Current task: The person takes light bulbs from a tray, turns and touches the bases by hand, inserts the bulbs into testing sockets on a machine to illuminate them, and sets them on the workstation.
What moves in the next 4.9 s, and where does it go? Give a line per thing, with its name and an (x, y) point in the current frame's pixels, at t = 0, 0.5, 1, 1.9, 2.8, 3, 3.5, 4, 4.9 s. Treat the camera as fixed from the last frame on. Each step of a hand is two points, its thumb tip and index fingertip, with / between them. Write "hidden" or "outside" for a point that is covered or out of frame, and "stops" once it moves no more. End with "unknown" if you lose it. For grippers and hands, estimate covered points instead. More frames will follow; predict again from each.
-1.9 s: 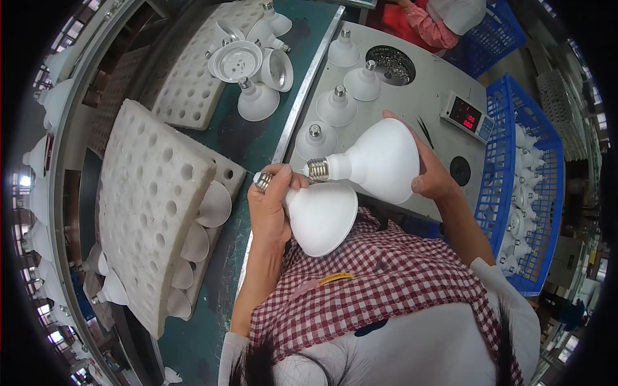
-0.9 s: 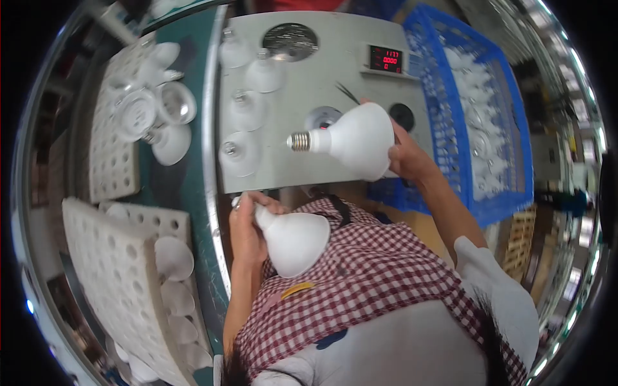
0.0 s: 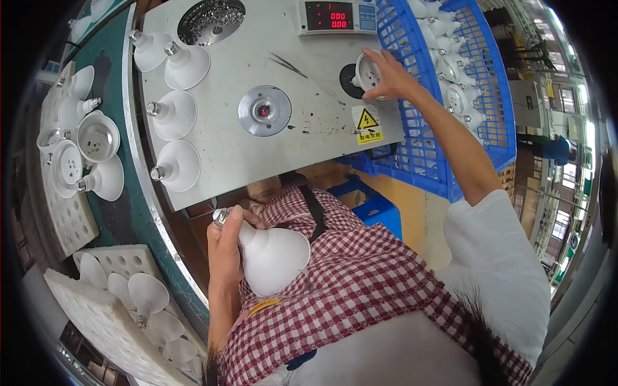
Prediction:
white light bulb with screw base: (368, 73) (365, 68) (327, 69) (250, 114) (197, 75) (192, 52) (161, 28) (147, 48) (147, 48)
white light bulb with screw base: (268, 256) (270, 247) (252, 259) (237, 268) (233, 285) (227, 280) (232, 254) (171, 251) (106, 321)
left hand: (236, 207)/(255, 225) (232, 200)/(250, 214) (209, 213)/(225, 222) (198, 230)/(213, 236) (179, 255)/(199, 258) (175, 251)/(192, 255) (186, 248)/(197, 249) (131, 264)/(144, 253) (87, 350)/(74, 317)
right hand: (367, 86)/(370, 55) (369, 85)/(364, 45) (372, 56)/(328, 47) (277, 134)/(231, 99) (246, 12)/(199, 47) outside/(192, 33) (169, 5)/(153, 25) (107, 90)/(106, 62) (165, 359)/(66, 228)

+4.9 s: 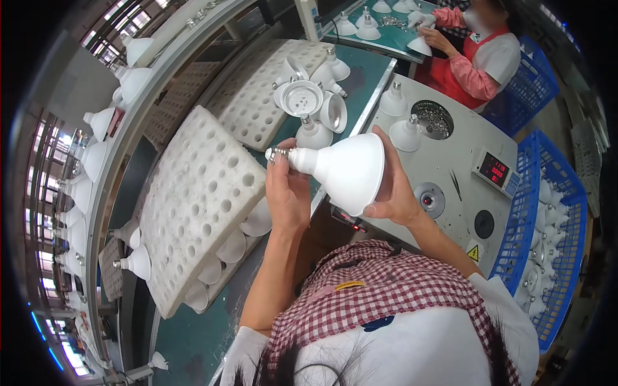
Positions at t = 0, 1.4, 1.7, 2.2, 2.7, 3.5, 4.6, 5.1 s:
white light bulb with screw base: (340, 170) (339, 177) (340, 176) (344, 183) (346, 179) (344, 175) (362, 169) (368, 165)
left hand: (269, 155)/(291, 141) (268, 167)/(280, 152) (274, 172)/(279, 154) (280, 185)/(273, 161) (281, 182)/(276, 162) (288, 180)/(286, 171) (309, 185)/(302, 161) (322, 174)/(301, 138)
right hand: (367, 214)/(376, 129) (364, 229)/(370, 130) (364, 231)/(374, 130) (368, 249)/(380, 133) (373, 241)/(379, 126) (376, 228)/(371, 122) (396, 222)/(384, 117) (404, 188)/(377, 135)

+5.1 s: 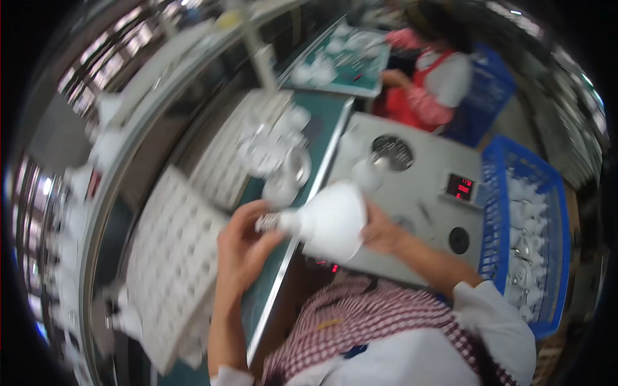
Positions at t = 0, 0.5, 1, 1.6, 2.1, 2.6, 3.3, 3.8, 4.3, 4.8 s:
white light bulb with screw base: (324, 220) (382, 207) (392, 220) (383, 218) (406, 199) (369, 211) (365, 206) stops
right hand: (359, 237)/(333, 188) (426, 225)/(385, 185) (415, 260)/(414, 181) (408, 261)/(404, 176) (425, 249)/(430, 162) (382, 266)/(402, 164) (385, 262)/(394, 159) (386, 263)/(388, 160) (390, 262)/(387, 154) (399, 266)/(386, 147)

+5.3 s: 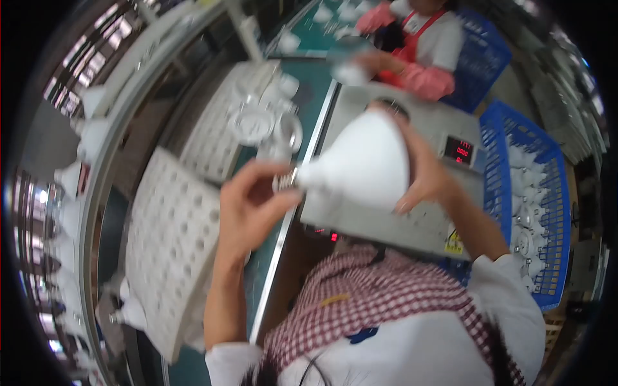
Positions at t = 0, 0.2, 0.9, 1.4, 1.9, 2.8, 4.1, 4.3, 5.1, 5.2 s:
white light bulb with screw base: (359, 164) (352, 174) (349, 181) (351, 173) (350, 170) (347, 153) (343, 149) (344, 152) (344, 163) (344, 164)
left hand: (296, 197)/(286, 173) (295, 199)/(292, 185) (297, 203)/(292, 192) (292, 186)/(293, 179) (293, 187)/(294, 175) (286, 164)/(287, 154) (283, 158)/(283, 145) (284, 165)/(284, 150) (284, 185)/(277, 158) (284, 189)/(276, 161)
right hand: (396, 217)/(375, 109) (390, 230)/(370, 123) (386, 234)/(367, 128) (389, 222)/(370, 122) (386, 220)/(369, 120) (383, 206)/(369, 107) (376, 205)/(368, 97) (377, 207)/(368, 98) (382, 212)/(367, 99) (384, 214)/(366, 101)

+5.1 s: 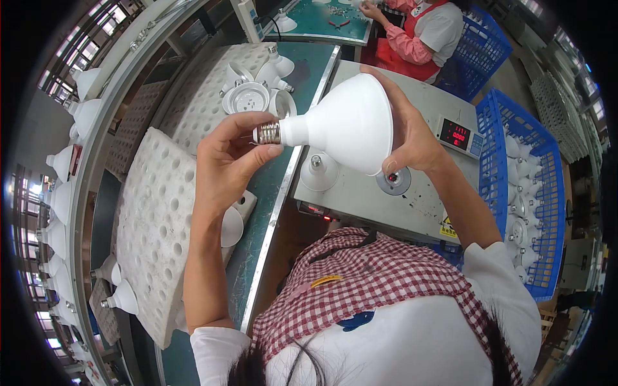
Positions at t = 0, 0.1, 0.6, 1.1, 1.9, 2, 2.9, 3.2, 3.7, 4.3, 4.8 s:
white light bulb with screw base: (343, 125) (343, 126) (336, 140) (387, 149) (383, 157) (383, 156) (454, 161) (472, 190) (459, 186) (416, 173) (395, 170)
left hand: (279, 148)/(273, 121) (279, 152)/(272, 124) (282, 150)/(270, 114) (318, 115)/(321, 113) (308, 141)/(303, 139) (309, 141)/(307, 141) (329, 163)/(331, 169) (338, 234)/(336, 237) (339, 244)/(338, 247) (337, 243)/(337, 245) (332, 260)/(333, 261)
right hand: (382, 177)/(366, 66) (384, 177)/(365, 69) (375, 137)/(341, 116) (441, 158)/(394, 125) (435, 181)/(399, 122) (431, 182)/(400, 122) (462, 185)/(477, 145) (465, 205)/(481, 174) (456, 196)/(462, 164) (417, 190)/(416, 150) (400, 189)/(384, 154)

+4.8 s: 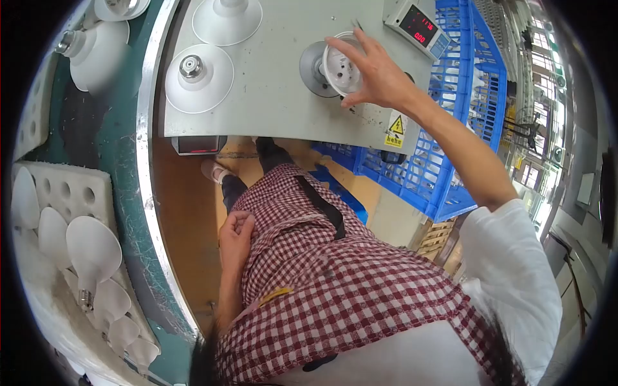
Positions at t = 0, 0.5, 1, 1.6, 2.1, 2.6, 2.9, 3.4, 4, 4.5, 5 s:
white light bulb with screw base: (342, 67) (383, 24) outside outside outside stops
white light bulb with screw base: hidden (103, 384) (103, 384) (103, 384) (100, 377) outside (89, 320) (413, 73) (441, 107) (417, 87) (399, 75)
left hand: (252, 218)/(253, 217) (237, 209)/(237, 206) (231, 197)/(230, 196) outside unknown
right hand: (348, 97)/(330, 41) (436, 35)/(407, 5) outside outside outside unknown

